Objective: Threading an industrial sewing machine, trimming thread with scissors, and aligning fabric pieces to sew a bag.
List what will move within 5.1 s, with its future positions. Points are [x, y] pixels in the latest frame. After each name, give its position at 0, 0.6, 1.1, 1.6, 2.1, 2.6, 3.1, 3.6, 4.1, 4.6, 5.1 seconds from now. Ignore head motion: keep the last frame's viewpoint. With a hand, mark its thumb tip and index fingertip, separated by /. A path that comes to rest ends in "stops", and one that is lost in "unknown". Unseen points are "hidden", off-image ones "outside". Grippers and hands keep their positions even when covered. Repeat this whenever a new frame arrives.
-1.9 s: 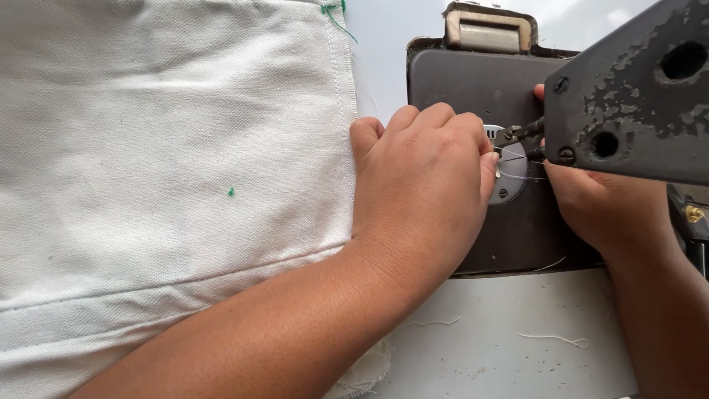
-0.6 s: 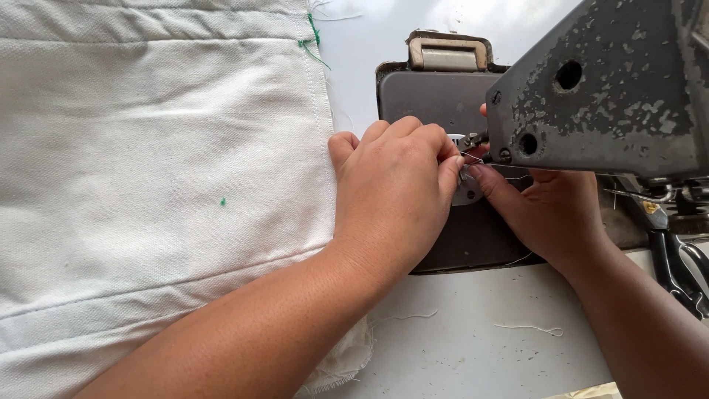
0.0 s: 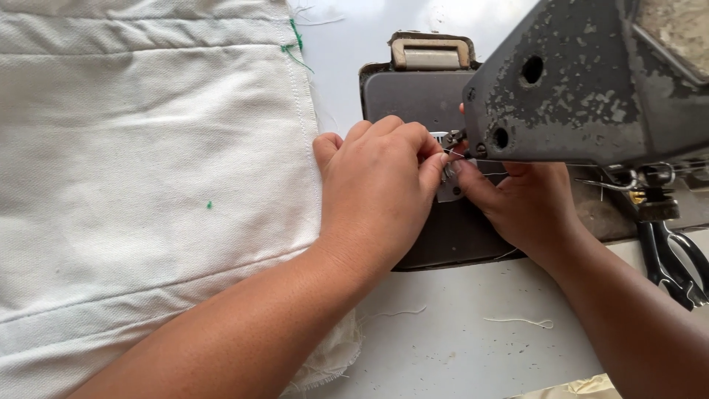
black tailor's scissors: [650, 227] [650, 227] [650, 227] [657, 219] [615, 328] [557, 380] [568, 337] [685, 333] [668, 314] outside [608, 385]
white sewing thread: [454, 155] [451, 156] [450, 153] [453, 164] [469, 248] [486, 252] [489, 256] [528, 286] [521, 293] [595, 275] [556, 258]
left hand: [444, 156]/[431, 173] [443, 155]/[431, 176] [442, 154]/[430, 174] [430, 192]/[438, 205] [543, 291]/[543, 306] [550, 297]/[546, 305] [552, 297]/[551, 311] [593, 365]/[585, 379] [580, 366]/[569, 380] [553, 269]/[580, 293] [556, 294]/[577, 322]
right hand: [462, 162]/[463, 115] [460, 165]/[462, 145] [461, 161]/[455, 148] [686, 266]/[673, 227] outside/[617, 368] outside outside/[574, 384] [599, 391]/[604, 379] [575, 383]/[585, 375] outside outside

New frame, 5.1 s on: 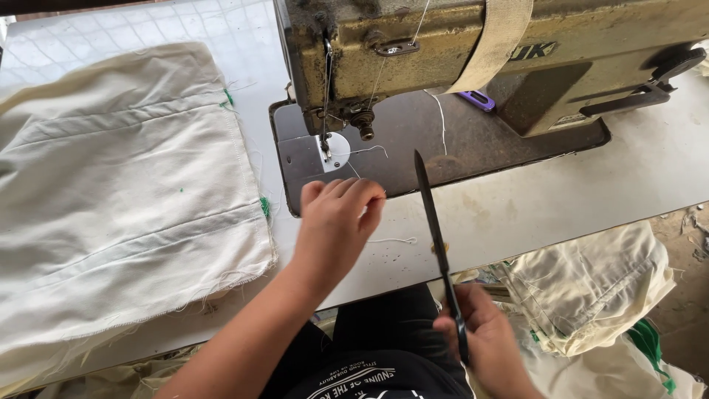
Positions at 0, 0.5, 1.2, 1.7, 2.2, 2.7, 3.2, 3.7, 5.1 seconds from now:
black tailor's scissors: [442, 263] [461, 144] [459, 138] [459, 138] [459, 138] [459, 138] [468, 150] [451, 269] [482, 155]
white sewing thread: [357, 174] [302, 149] [336, 170] [343, 176] [334, 177] [332, 178] [343, 169] [388, 149] [284, 128]
left hand: [370, 198]/[376, 207] [299, 171]/[301, 173] [337, 187]/[346, 185] [359, 204]/[354, 202] [352, 210]/[352, 210] [360, 221]/[357, 204] [383, 191]/[391, 190] [396, 171]/[393, 174] [246, 134]/[266, 140]
right hand: [436, 321]/[441, 304] [470, 199]/[479, 167] [357, 191]/[351, 195] [362, 193]/[362, 203] [374, 194]/[372, 205] [373, 213]/[373, 212] [477, 206]/[496, 178] [501, 327]/[449, 327] [490, 208]/[505, 174]

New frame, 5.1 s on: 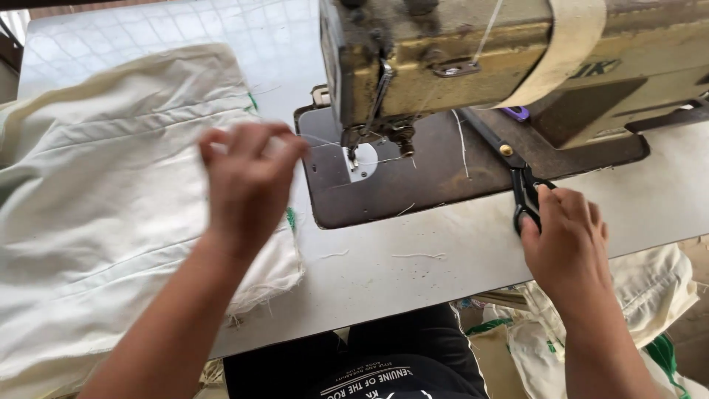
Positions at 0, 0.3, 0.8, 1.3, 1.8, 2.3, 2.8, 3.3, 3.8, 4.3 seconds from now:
white sewing thread: [321, 142] [352, 155] [347, 154] [347, 156] [351, 155] [356, 157] [362, 197] [380, 175] [348, 145] [325, 132]
left hand: [281, 148]/[302, 156] [338, 159]/[337, 160] [341, 157]/[337, 162] [337, 157]/[338, 164] [339, 154]/[340, 159] [342, 154]/[344, 156] [337, 191]/[350, 181] [330, 202]/[357, 169] [348, 302]/[357, 278] [216, 343]/[207, 264]
right hand: [526, 223]/[543, 188] [415, 188]/[408, 166] [407, 151]/[413, 154] [413, 144]/[412, 149] [392, 150]/[413, 161] [360, 153]/[370, 149] [380, 241]/[380, 240] [401, 183]/[404, 189] [407, 142]/[417, 146] [435, 164]/[419, 156]

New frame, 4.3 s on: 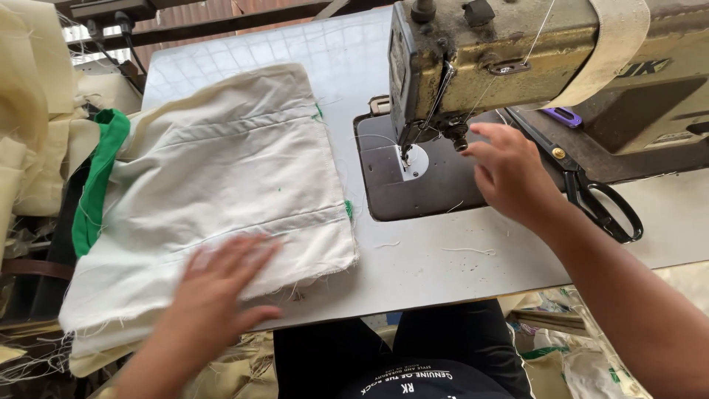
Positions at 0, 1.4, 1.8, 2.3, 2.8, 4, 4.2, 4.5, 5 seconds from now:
white and cream fabric bag with green handles: [216, 199] [298, 256] [303, 274] [301, 274] [299, 264] [303, 300] [301, 301] [307, 297] [302, 301]
left hand: [279, 315]/[277, 243] [160, 242]/[137, 223] [222, 235]/[208, 205] [306, 179]/[291, 165] [281, 183]/[275, 183] [254, 267]/[255, 260] [233, 269]/[236, 260] [220, 268]/[227, 266] [224, 276]/[231, 273]
right hand: [481, 166]/[465, 159] [385, 314]/[370, 286] outside/[703, 388] [345, 225]/[320, 228] [358, 230]/[354, 217] [388, 230]/[358, 210] [386, 232]/[349, 224] [383, 230]/[354, 228] [377, 244]/[340, 232]

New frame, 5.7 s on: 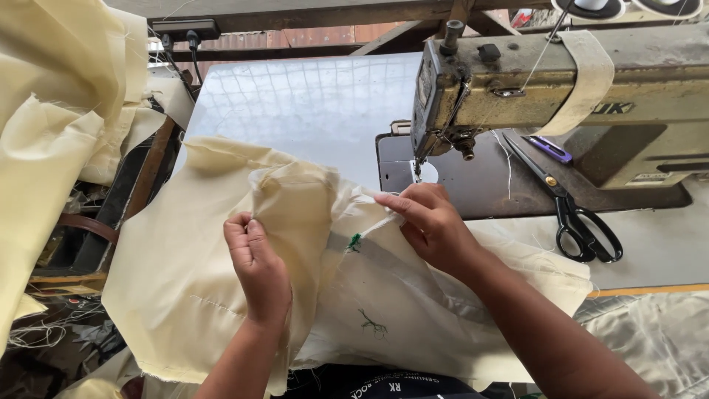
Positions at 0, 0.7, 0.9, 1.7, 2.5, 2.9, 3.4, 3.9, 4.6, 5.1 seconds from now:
white and cream fabric bag with green handles: [323, 272] [326, 277] [330, 274] [314, 279] [304, 288] [288, 299] [295, 251] [285, 234] [277, 265] [207, 337]
left hand: [250, 227]/[257, 225] [249, 248]/[254, 245] [282, 207]/[265, 196] [307, 250]/[310, 237] [347, 269]/[355, 260] outside/[239, 393] [235, 327]/[219, 313] [214, 338]/[216, 331] [109, 393]/[101, 391] unknown
right hand: [400, 220]/[381, 200] [404, 217]/[394, 222] [396, 223]/[386, 227] [379, 260]/[370, 267] [376, 265]/[363, 238] [329, 159]/[315, 161] [352, 122]/[349, 121] [359, 148]/[358, 153] [371, 125]/[371, 124] unknown

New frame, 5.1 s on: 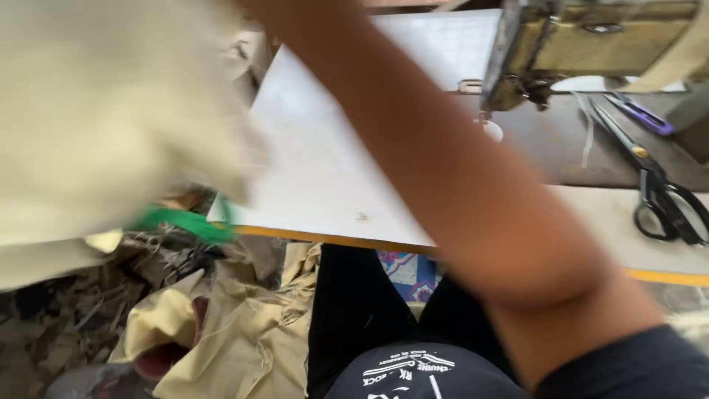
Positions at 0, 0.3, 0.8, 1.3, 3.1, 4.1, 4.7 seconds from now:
white and cream fabric bag with green handles: [269, 235] [227, 270] [166, 321] [205, 318] [268, 188] [351, 172] [416, 264]

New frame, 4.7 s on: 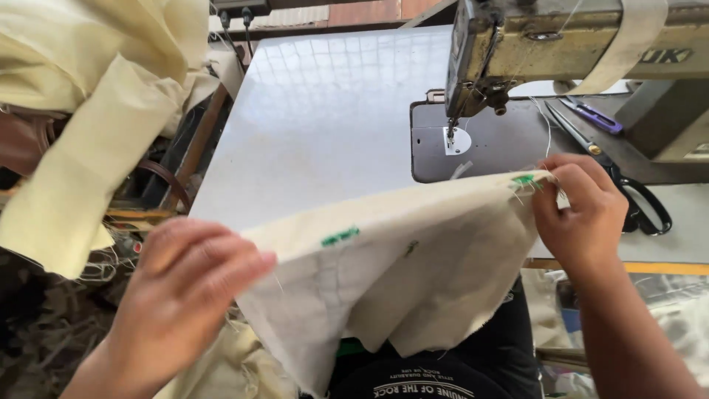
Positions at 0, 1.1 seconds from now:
white and cream fabric bag with green handles: [393, 260] [401, 273]
left hand: [249, 272]/[266, 254] [257, 300]/[272, 291]
right hand: [556, 179]/[548, 194] [561, 207]/[558, 228]

